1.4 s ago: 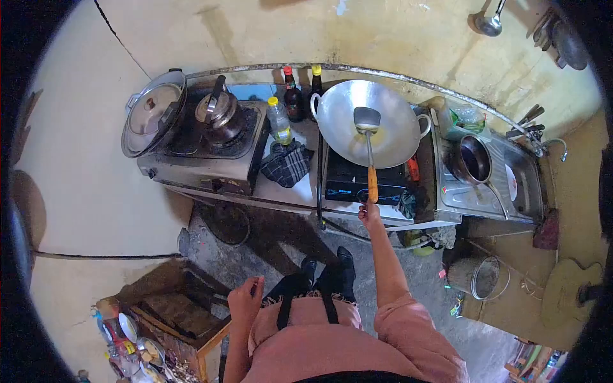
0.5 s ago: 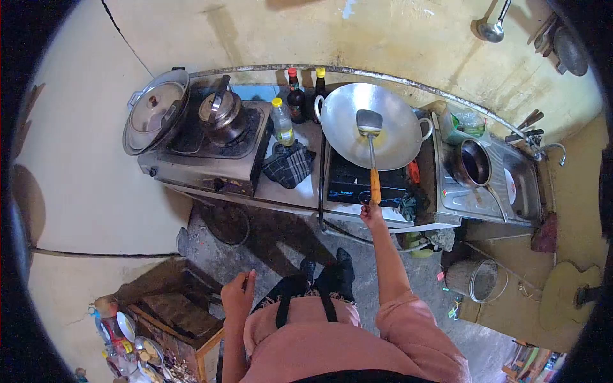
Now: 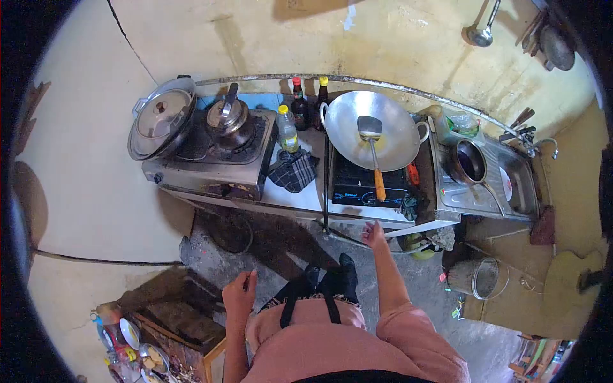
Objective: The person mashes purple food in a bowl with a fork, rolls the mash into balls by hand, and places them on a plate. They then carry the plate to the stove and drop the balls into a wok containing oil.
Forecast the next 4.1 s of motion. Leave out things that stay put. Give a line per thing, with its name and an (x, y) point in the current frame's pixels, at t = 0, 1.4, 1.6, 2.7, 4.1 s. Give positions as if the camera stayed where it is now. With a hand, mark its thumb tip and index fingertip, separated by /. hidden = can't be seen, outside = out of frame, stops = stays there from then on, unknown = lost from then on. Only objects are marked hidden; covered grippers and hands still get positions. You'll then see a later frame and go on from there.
left hand: (254, 274)/(250, 278) outside outside outside outside
right hand: (378, 219)/(365, 222) (274, 380)/(270, 382) outside outside outside

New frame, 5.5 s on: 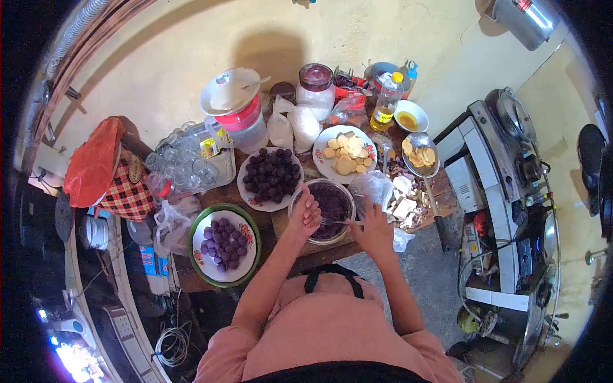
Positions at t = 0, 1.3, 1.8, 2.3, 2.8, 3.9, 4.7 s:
small ball of purple mash: (307, 215) (307, 213) (309, 213) (304, 216) (295, 209) (313, 206) (304, 215)
left hand: (299, 192)/(316, 192) (301, 186)/(309, 200) (312, 188)/(312, 201) (306, 187)/(310, 199) (289, 182)/(296, 205) (308, 189)/(314, 195) (300, 188)/(298, 208)
right hand: (349, 222)/(369, 196) (362, 208)/(374, 191) (375, 205)/(384, 190) (378, 204)/(380, 196) (378, 203)/(382, 199) (379, 213)/(385, 205) (384, 214)/(388, 209)

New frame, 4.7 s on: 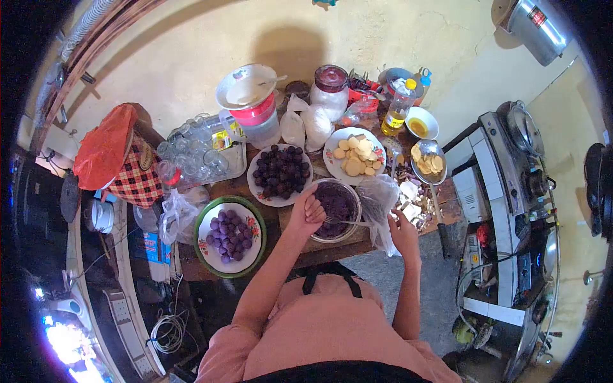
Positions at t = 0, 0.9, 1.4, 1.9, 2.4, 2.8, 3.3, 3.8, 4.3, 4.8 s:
left hand: (309, 186)/(305, 205) (305, 194)/(322, 188) (307, 190)/(328, 185) (316, 195)/(339, 182) (297, 185)/(326, 179) (312, 194)/(342, 191) (311, 192)/(345, 189) (306, 202)/(332, 181) (309, 186)/(344, 189) (312, 192)/(341, 187)
right hand: (389, 218)/(393, 213) (358, 204)/(358, 195) (304, 207)/(309, 182) (314, 207)/(329, 175) (314, 215)/(315, 186) (318, 210)/(322, 180) (347, 200)/(343, 174) (305, 204)/(317, 174) (317, 204)/(328, 172) (296, 236)/(284, 204)

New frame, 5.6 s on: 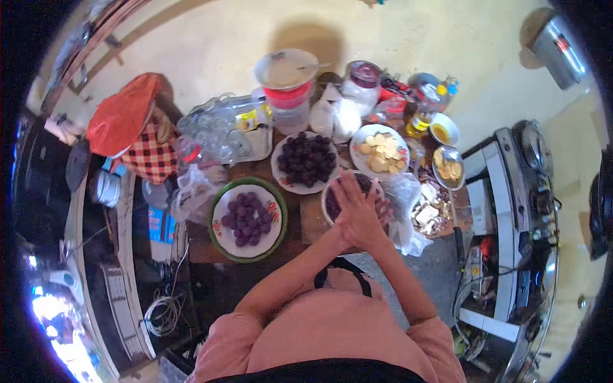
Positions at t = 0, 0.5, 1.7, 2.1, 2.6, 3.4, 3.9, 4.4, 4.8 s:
metal fork: hidden (357, 214) (377, 200) (360, 206) (356, 214) (369, 208) (369, 214) (385, 209) (378, 207)
left hand: (352, 196)/(377, 193) (272, 233)/(271, 228) (331, 219)/(322, 227) (332, 217)/(326, 227) (332, 218)/(328, 229) (336, 192)/(329, 183) (341, 177)/(350, 181) (333, 176)/(339, 189) (349, 180)/(356, 183)
right hand: (329, 218)/(334, 179) (401, 212)/(383, 183) (381, 206)/(381, 202) (362, 212)/(362, 207) (360, 222)/(361, 220) (379, 217)/(374, 211) (368, 246)/(368, 222) (391, 245)/(392, 229) (378, 223)/(384, 205)

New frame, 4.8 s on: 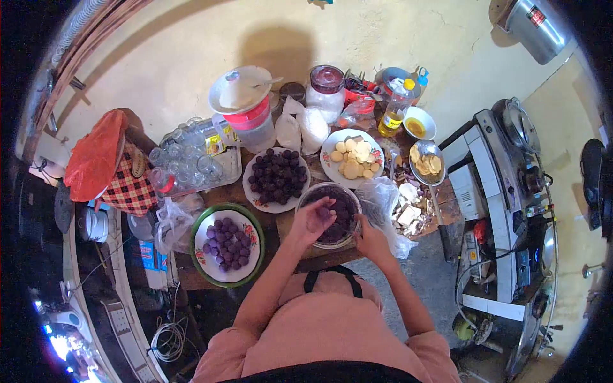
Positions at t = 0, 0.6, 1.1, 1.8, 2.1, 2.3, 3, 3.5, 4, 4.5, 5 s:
small ball of purple mash: (320, 213) (307, 220) (307, 219) (317, 214) (325, 217) (331, 218) (349, 224) hidden hidden hidden (317, 225)
left hand: (317, 196)/(325, 199) (312, 195)/(308, 214) (305, 186)/(321, 186) (305, 188)/(322, 178) (314, 203)/(329, 192) (303, 203)/(321, 196) (295, 201)/(306, 201) (315, 201)/(326, 201) (358, 220)/(352, 194) (314, 205)/(323, 197) (315, 199)/(315, 217)
right hand: (356, 234)/(359, 215) (352, 233)/(358, 215) (356, 229)/(357, 224) (351, 212)/(366, 191) (316, 223)/(313, 202) (316, 228)/(312, 206) (353, 200)/(345, 214) (321, 240)/(326, 210) (354, 215)/(339, 195) (349, 199)/(339, 210) (340, 228)/(350, 199)

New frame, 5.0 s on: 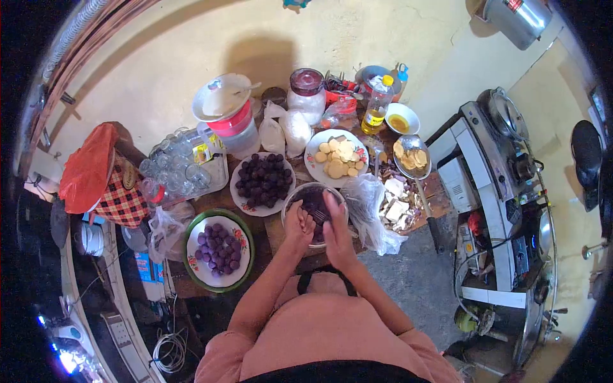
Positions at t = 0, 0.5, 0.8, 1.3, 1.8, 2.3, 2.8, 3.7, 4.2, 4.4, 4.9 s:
small ball of purple mash: (303, 224) (322, 223) (334, 222) (299, 224) (293, 219) (286, 214) (279, 207) hidden hidden hidden (316, 223)
left hand: (299, 199)/(300, 217) (344, 226)/(334, 197) (297, 202)/(300, 189) (291, 202)/(292, 214) (336, 220)/(331, 192) (293, 195)/(315, 194) (268, 183)/(280, 186) (305, 202)/(333, 203) (303, 189)/(339, 193) (310, 192)/(346, 196) (303, 185)/(341, 188)
right hand: (323, 224)/(331, 195) (337, 211)/(325, 200) (331, 199)/(331, 219) (307, 232)/(314, 200) (324, 203)/(311, 206) (301, 226)/(302, 207) (381, 196)/(379, 175) (308, 216)/(314, 183) (298, 228)/(301, 190) (303, 213)/(317, 190) (348, 203)/(326, 170)

